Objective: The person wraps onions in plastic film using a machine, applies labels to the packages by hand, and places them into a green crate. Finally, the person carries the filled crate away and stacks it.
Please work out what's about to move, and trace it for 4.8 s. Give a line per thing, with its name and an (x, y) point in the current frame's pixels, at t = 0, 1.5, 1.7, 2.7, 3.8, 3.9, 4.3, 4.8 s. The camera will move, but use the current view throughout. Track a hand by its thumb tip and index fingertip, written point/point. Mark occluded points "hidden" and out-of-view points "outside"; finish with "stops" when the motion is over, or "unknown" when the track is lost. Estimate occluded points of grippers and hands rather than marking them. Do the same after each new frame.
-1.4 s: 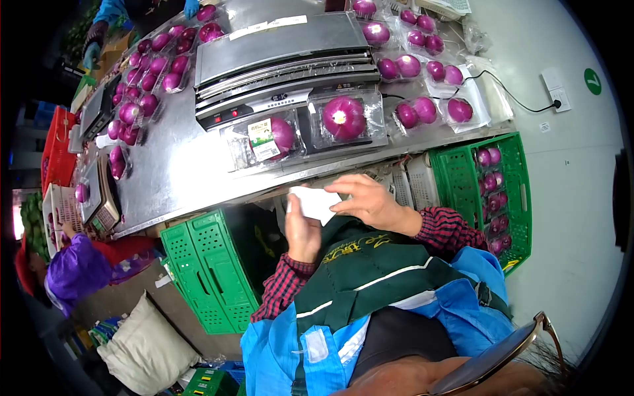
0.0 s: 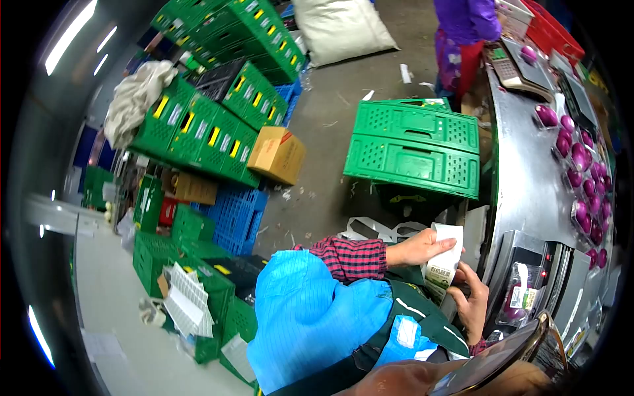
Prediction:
white label backing strip: (443, 255) (368, 244) (384, 241) outside outside outside outside outside
green and white product label: hidden hidden (392, 251) outside (449, 395) outside stops
left hand: (454, 241)/(460, 253) (375, 227)/(383, 241) (395, 227)/(399, 240) outside outside outside outside outside
right hand: (450, 289)/(460, 264) (371, 257)/(370, 250) (385, 264)/(383, 256) outside outside outside outside outside

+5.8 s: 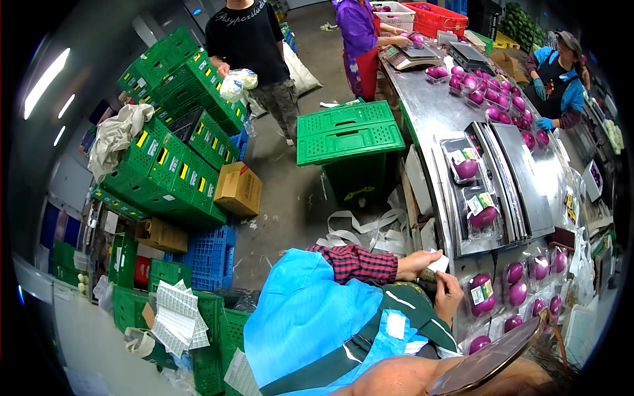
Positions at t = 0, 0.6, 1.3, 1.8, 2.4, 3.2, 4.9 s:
white label backing strip: (436, 266) (438, 260) (456, 284) (459, 276) (470, 255) (459, 238) (506, 246)
left hand: (441, 251)/(444, 263) (445, 258)/(446, 264) (465, 267)/(458, 294) (456, 274)/(449, 285) (473, 252)/(472, 263) (453, 214)/(459, 222) (488, 217)/(489, 229)
right hand: (440, 279)/(440, 275) (442, 280)/(442, 276) (526, 293)/(530, 294) (517, 285)/(531, 277) (474, 270)/(476, 261) (495, 266)/(496, 261) (530, 268)/(529, 264)

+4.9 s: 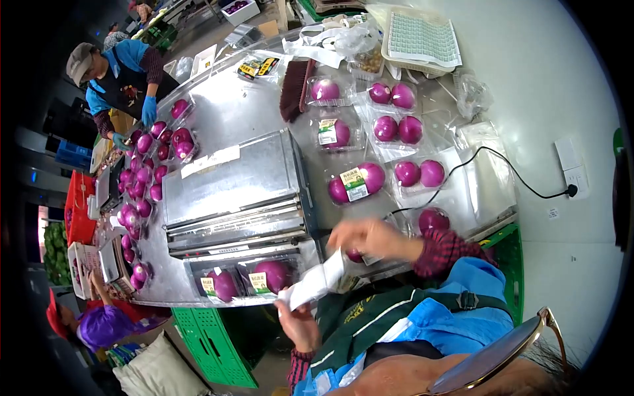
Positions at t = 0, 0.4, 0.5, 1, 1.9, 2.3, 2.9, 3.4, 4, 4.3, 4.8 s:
white label backing strip: (313, 283) (313, 301) (309, 297) (312, 283) (318, 327) (330, 315) (352, 315) (351, 297) (336, 272) (335, 248) (361, 270)
green and white product label: hidden hidden hidden hidden (403, 155) (397, 126) stops
left hand: (278, 302)/(291, 289) (284, 290)/(307, 290) (278, 289)/(310, 287) (313, 282)/(326, 280) (292, 325)/(310, 322) (325, 332)/(353, 318) (340, 309)/(353, 303) (330, 288)/(347, 286) (317, 255)/(338, 260) (315, 247)/(350, 245) (352, 266)/(361, 262)
right hand: (344, 240)/(338, 242) (325, 80)/(332, 73) (325, 79)/(330, 67) (325, 184)/(314, 178) (407, 149)/(407, 140) (397, 121)/(401, 105) (378, 325)/(365, 321) (376, 306)/(363, 303) (394, 86)/(396, 82) (386, 88)/(392, 74) (388, 257)/(373, 250)

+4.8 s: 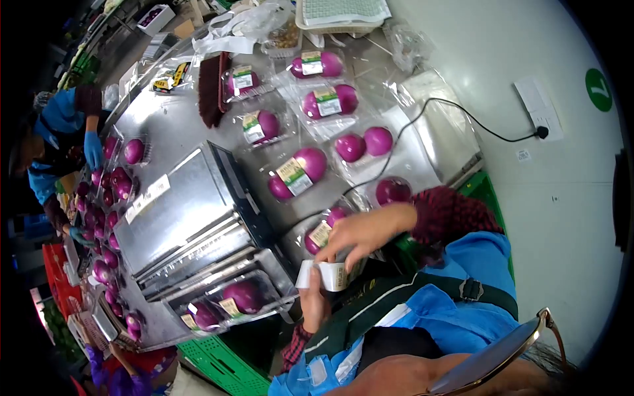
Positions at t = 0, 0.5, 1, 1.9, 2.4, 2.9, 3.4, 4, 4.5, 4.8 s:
white label backing strip: (322, 276) (377, 292) (358, 317) (376, 311) (372, 310) (370, 331) (388, 320) (407, 368) (400, 356) (417, 356)
left hand: (313, 271)/(322, 262) (365, 285)/(375, 277) (331, 310)/(360, 309) (362, 304)/(373, 295) (343, 303)/(352, 293) (366, 342)/(380, 326) (383, 314)/(388, 306) (395, 369)/(410, 372) (396, 356)/(402, 350) (409, 352)/(413, 346)
right hand: (345, 260)/(327, 256) (400, 296)/(391, 293) (373, 149)/(373, 137) (398, 318)/(390, 315) (406, 308)/(403, 308) (399, 196)/(395, 177) (406, 330)/(396, 326) (424, 242)/(425, 233) (431, 273)/(430, 263) (431, 360)/(426, 359)

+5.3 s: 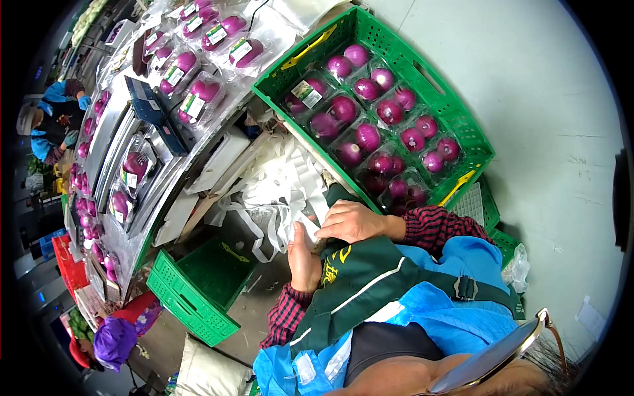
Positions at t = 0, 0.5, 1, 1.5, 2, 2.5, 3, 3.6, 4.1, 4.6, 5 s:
white label backing strip: (306, 233) (281, 265) (305, 270) (317, 247) (280, 263) (331, 275) (334, 260) (341, 301) (339, 276) (308, 269) (345, 303)
green and white product label: hidden hidden hidden hidden (364, 164) (356, 146) stops
green and white product label: hidden hidden hidden hidden hidden hidden hidden hidden hidden (402, 228) (409, 204)
left hand: (295, 225)/(311, 219) (258, 272)/(290, 276) (299, 272)/(308, 265) (308, 241)/(318, 232) (258, 272)/(270, 254) (329, 295)/(341, 282) (327, 256)/(336, 250) (316, 306)/(344, 292) (327, 275)/(335, 263) (277, 284)/(284, 269) (321, 314)/(345, 293)
right hand: (330, 238)/(322, 236) (330, 118)/(329, 108) (327, 129)/(316, 116) (341, 255)/(330, 251) (362, 160)/(359, 153) (362, 148)/(354, 137) (361, 273)/(352, 269) (383, 170)/(379, 159) (372, 276)/(357, 266) (402, 217)/(398, 214) (406, 198)/(405, 188)

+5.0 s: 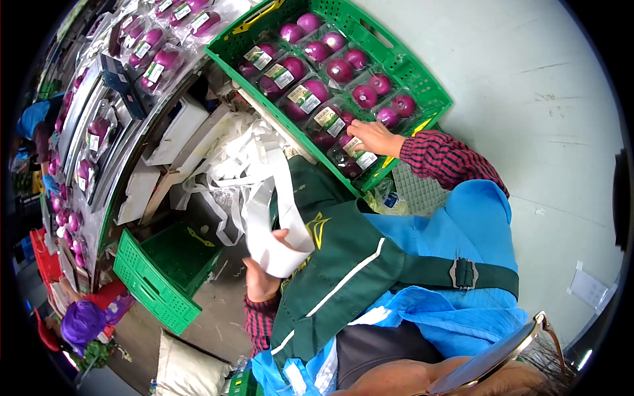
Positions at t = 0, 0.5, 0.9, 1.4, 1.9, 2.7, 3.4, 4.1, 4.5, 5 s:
white label backing strip: (274, 246) (286, 203) (287, 184) (293, 226) (280, 201) (253, 209) (274, 188) (242, 192) (288, 191) (264, 153)
green and white product label: hidden hidden hidden hidden hidden hidden hidden (353, 59) (350, 55) (353, 41)
left hand: (244, 256)/(276, 236) (271, 204)/(283, 199) (245, 193)/(256, 186) (262, 232)/(300, 224) (273, 197)/(284, 189) (232, 217)/(255, 209) (262, 179)/(273, 173) (221, 193)/(242, 186) (289, 210)/(306, 201) (253, 157)/(269, 155)
right hand: (357, 148)/(354, 136) (319, 203)/(299, 189) (334, 172)/(327, 169) (395, 109)/(395, 100) (362, 134)/(356, 121) (371, 80)/(371, 72) (320, 152)/(304, 141) (349, 60)/(347, 55) (350, 59)/(346, 45) (299, 169)/(282, 162)

